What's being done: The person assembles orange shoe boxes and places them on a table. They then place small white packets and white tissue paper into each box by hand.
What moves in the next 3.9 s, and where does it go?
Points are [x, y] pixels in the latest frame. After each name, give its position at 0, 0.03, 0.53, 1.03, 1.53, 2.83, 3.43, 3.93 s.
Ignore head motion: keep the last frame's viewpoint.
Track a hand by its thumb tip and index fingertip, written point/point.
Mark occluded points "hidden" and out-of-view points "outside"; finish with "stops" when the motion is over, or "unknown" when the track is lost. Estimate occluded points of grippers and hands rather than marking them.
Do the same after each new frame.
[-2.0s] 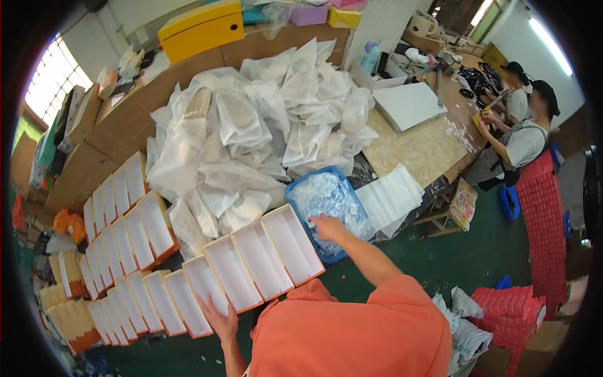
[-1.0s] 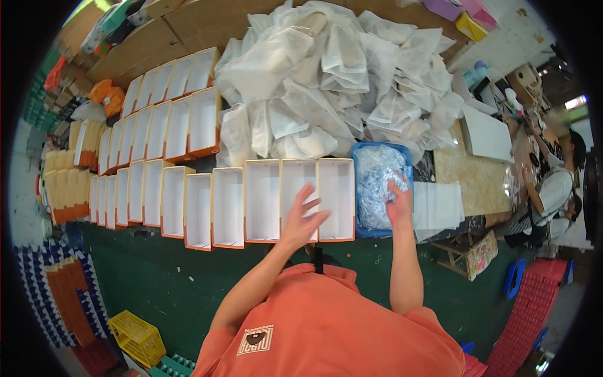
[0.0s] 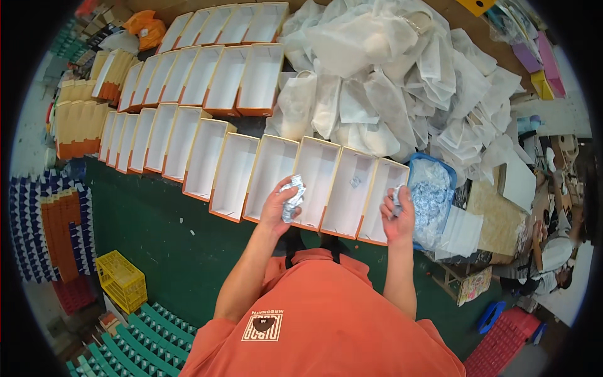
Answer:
bunch of small white and blue packets: [293, 199] [294, 197] [293, 205] [289, 204] [243, 201] [169, 174] [147, 175] [137, 154]
bunch of small white and blue packets: [396, 201] [403, 201] [407, 213] [383, 204] [318, 197] [255, 173] [186, 142] [166, 129]
left hand: [295, 188]/[295, 177] [298, 187]/[297, 178] [297, 195]/[298, 184] [296, 195]/[293, 189] [246, 188]/[250, 182] [173, 163]/[177, 164] [147, 163]/[156, 161] [138, 146]/[142, 151]
right hand: [405, 189]/[399, 190] [408, 192]/[403, 193] [401, 204]/[401, 203] [372, 199]/[370, 192] [314, 197]/[311, 193] [244, 170]/[254, 170] [177, 140]/[183, 136] [161, 129]/[169, 131]

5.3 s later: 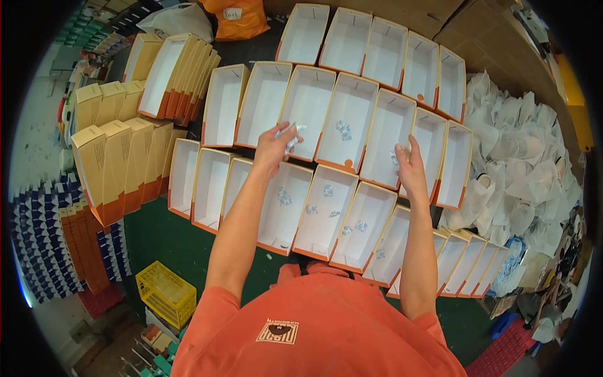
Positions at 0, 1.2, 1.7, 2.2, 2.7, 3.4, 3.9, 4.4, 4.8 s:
bunch of small white and blue packets: [290, 138] [381, 205] [394, 180] [416, 184] [414, 94] [336, 149] [405, 108] [373, 71] hidden
left hand: [293, 128]/[294, 128] [382, 194]/[381, 183] [396, 172]/[395, 159] [421, 183]/[421, 176] [423, 90]/[419, 91] [339, 144]/[339, 146] [401, 105]/[402, 98] [377, 69]/[372, 68] [330, 45]/[328, 37]
right hand: [402, 146]/[404, 143] [378, 224]/[385, 210] [426, 164]/[434, 149] [433, 186]/[434, 176] [462, 171]/[465, 164] [367, 146]/[368, 143] [456, 102]/[460, 96] [443, 173]/[442, 168] [444, 194]/[445, 188]

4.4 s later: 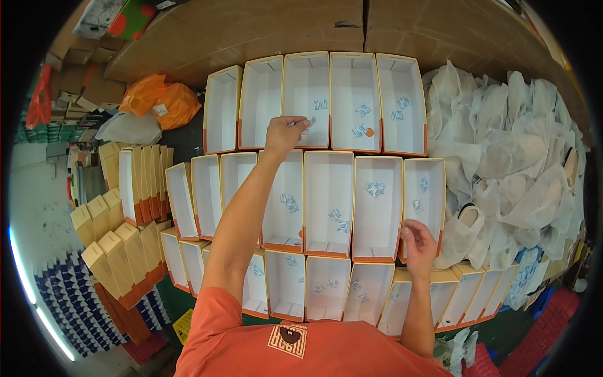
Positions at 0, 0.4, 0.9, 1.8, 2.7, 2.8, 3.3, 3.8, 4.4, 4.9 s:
bunch of small white and blue packets: hidden hidden hidden hidden [231, 302] [213, 287] [189, 229] [202, 225] [214, 221] [206, 217]
bunch of small white and blue packets: hidden hidden hidden hidden hidden hidden [178, 268] [182, 269] [185, 274] [179, 286]
left hand: [307, 121]/[304, 120] [252, 112]/[250, 99] [227, 201]/[217, 184] [236, 259]/[217, 243] [221, 297]/[229, 282] [210, 292]/[215, 281] [176, 265]/[178, 256] [179, 265]/[180, 259] [180, 269]/[185, 262] [174, 281]/[179, 273]
right hand: [406, 229]/[406, 222] [409, 254]/[411, 246] [511, 284]/[514, 280] [510, 269]/[519, 270] [218, 296]/[220, 293] [204, 281]/[207, 279] [181, 223]/[185, 221] [187, 216]/[195, 204] [206, 221]/[212, 214] [198, 213]/[205, 213]

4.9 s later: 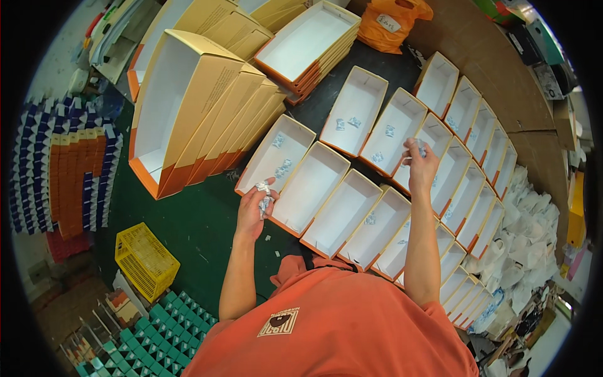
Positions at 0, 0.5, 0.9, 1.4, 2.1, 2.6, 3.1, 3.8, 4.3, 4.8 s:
bunch of small white and blue packets: [417, 149] [376, 211] [374, 219] [380, 242] [451, 226] [465, 178] [398, 269] [453, 318] hidden hidden
bunch of small white and blue packets: [265, 198] [295, 193] [271, 172] [262, 172] [423, 101] hidden hidden hidden hidden hidden
left hand: [269, 188]/[274, 180] [293, 199]/[294, 187] [276, 174]/[269, 164] [274, 171]/[269, 169] [423, 104]/[418, 99] [413, 106]/[411, 106] [409, 262]/[410, 259] [438, 296]/[439, 288] [481, 277]/[481, 270] [537, 253]/[540, 243]
right hand: [412, 140]/[408, 143] [370, 206]/[366, 202] [365, 210]/[364, 206] [380, 239]/[378, 230] [451, 223]/[451, 214] [462, 170]/[459, 162] [407, 253]/[393, 253] [460, 314]/[459, 309] [487, 317]/[487, 315] [514, 282]/[512, 280]

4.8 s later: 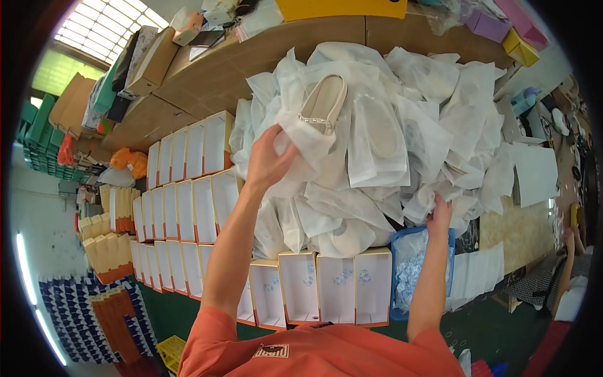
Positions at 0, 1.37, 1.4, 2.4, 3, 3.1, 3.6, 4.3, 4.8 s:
cream buckled shoe in white bag: [311, 127] [284, 262] [286, 258] [320, 303] [331, 292] stops
cream shoe in white bag: [435, 203] [303, 288] [305, 288] [377, 281] [342, 292] stops
cream shoe in white bag: [268, 231] [268, 231] [268, 231] [268, 231] [268, 231] [267, 229] [240, 253] [294, 284] [294, 284]
cream shoe in white bag: hidden hidden hidden [444, 202] [444, 202] [443, 199] [392, 277] [307, 299] [307, 299]
cream shoe in white bag: [291, 224] [291, 224] [291, 224] [291, 224] [291, 224] [291, 224] [291, 224] [291, 224] [271, 209]
left hand: [295, 143]/[284, 127] [262, 299]/[264, 283] [264, 291]/[271, 275] [312, 303]/[313, 294] [262, 230]/[253, 223] [265, 221]/[262, 215] [245, 276]/[252, 260] [304, 283]/[293, 264] [258, 216]/[256, 208]
right hand: [437, 190]/[438, 188] [321, 301]/[320, 287] [328, 295]/[327, 281] [373, 298]/[376, 280] [457, 159]/[458, 166] [460, 162]/[460, 162] [414, 288]/[410, 270] [413, 191]/[427, 179] [447, 209]/[455, 189]

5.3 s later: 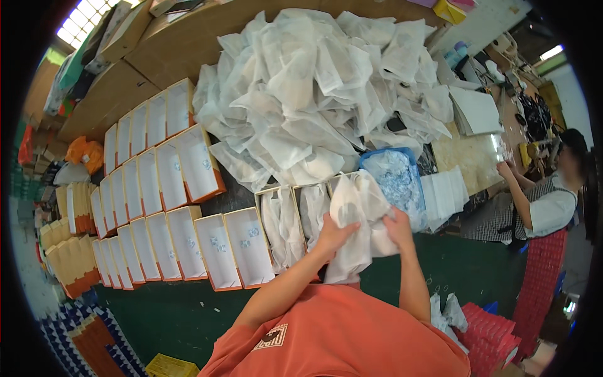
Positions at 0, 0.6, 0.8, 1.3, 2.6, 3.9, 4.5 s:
cream shoe in white bag: [377, 212] [358, 185] stops
cream shoe in white bag: [436, 100] [436, 100] [428, 104] [364, 207] [253, 234] stops
cream shoe in white bag: [313, 168] [313, 168] [318, 166] [316, 168] [243, 246] hidden [247, 247]
cream shoe in white bag: hidden hidden hidden hidden [262, 148] [206, 270] [226, 246]
cream shoe in white bag: hidden hidden hidden hidden hidden [256, 247] [237, 257]
left hand: [354, 224]/[347, 211] [309, 171]/[295, 171] [299, 158]/[281, 157] [307, 166]/[282, 158] [264, 254]/[241, 245] [202, 275]/[207, 268] [224, 213]/[212, 206]
right hand: [381, 217]/[380, 203] [421, 132]/[418, 118] [416, 134]/[413, 120] [357, 220]/[367, 207] [337, 198]/[336, 185] [260, 240]/[258, 232] [408, 146]/[407, 148]

